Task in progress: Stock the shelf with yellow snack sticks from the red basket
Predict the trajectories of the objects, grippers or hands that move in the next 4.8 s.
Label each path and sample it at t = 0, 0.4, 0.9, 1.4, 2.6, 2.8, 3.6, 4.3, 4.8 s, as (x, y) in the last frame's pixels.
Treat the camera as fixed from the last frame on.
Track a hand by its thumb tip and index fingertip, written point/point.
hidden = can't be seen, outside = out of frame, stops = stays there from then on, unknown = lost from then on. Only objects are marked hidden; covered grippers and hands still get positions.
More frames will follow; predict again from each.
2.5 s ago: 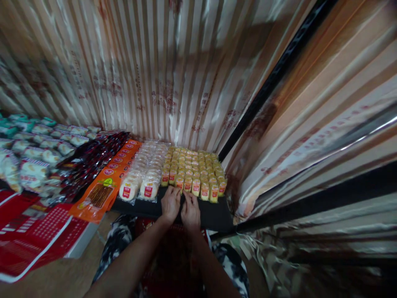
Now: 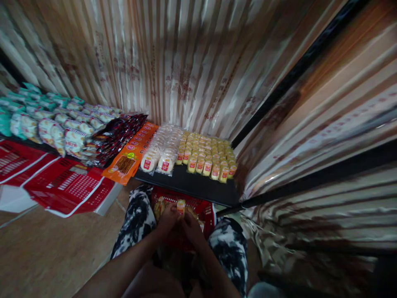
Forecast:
yellow snack stick packet: (181, 208) (186, 192) (184, 168) (185, 166) stops
left hand: (179, 213)/(180, 207) (181, 198)/(184, 187) (182, 172)/(182, 164) (182, 171)/(181, 163) (188, 174)/(189, 166) (189, 173)/(189, 166) (184, 205)/(189, 203) (185, 230)/(187, 229) (188, 228)/(191, 224)
right hand: (184, 219)/(181, 210) (189, 200)/(186, 196) (189, 178)/(188, 169) (189, 176)/(188, 167) (192, 176)/(191, 166) (193, 175)/(193, 166) (189, 204)/(184, 196) (199, 225)/(196, 221) (193, 221)/(188, 218)

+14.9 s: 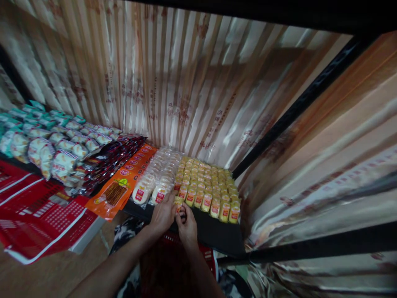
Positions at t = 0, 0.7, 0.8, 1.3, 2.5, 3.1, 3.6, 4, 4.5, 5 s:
yellow snack stick packet: (178, 204) (175, 197) (175, 196) (175, 195) (174, 193) stops
left hand: (174, 204)/(177, 192) (170, 216)/(177, 203) (169, 216)/(176, 202) (173, 214)/(178, 203) (180, 206)/(179, 196) (178, 206)/(179, 195) (179, 206)/(181, 196) (179, 207)/(180, 198) (178, 207)/(179, 197) (178, 207)/(182, 203)
right hand: (178, 212)/(181, 203) (179, 202)/(179, 198) (183, 202)/(179, 198) (182, 205)/(180, 196) (184, 206)/(181, 196) stops

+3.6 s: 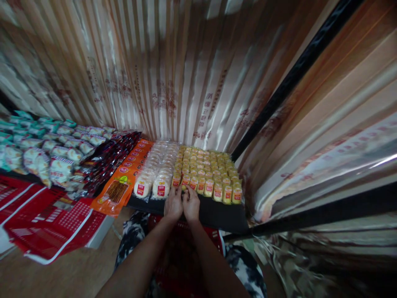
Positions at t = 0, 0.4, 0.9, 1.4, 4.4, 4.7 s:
left hand: (181, 196)/(181, 186) (180, 196)/(181, 188) (180, 196)/(180, 187) (180, 197)/(183, 193) (176, 238)/(175, 237) unknown
right hand: (187, 193)/(184, 186) (187, 194)/(184, 186) (187, 194)/(186, 186) (187, 193)/(185, 186) (180, 245)/(175, 237) (178, 251)/(174, 245)

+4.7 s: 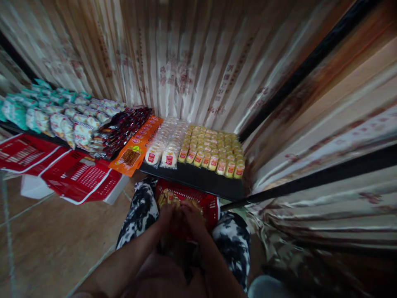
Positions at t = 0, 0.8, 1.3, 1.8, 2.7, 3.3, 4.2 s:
yellow snack stick packet: hidden (179, 212) (177, 207) (179, 198) (188, 192) (191, 171) (190, 162)
right hand: (182, 206)/(179, 203) (183, 215)/(180, 204) (182, 212)/(179, 209) (187, 202)/(188, 196) (188, 198)/(188, 194) (192, 174)/(193, 172) (193, 167)/(193, 167)

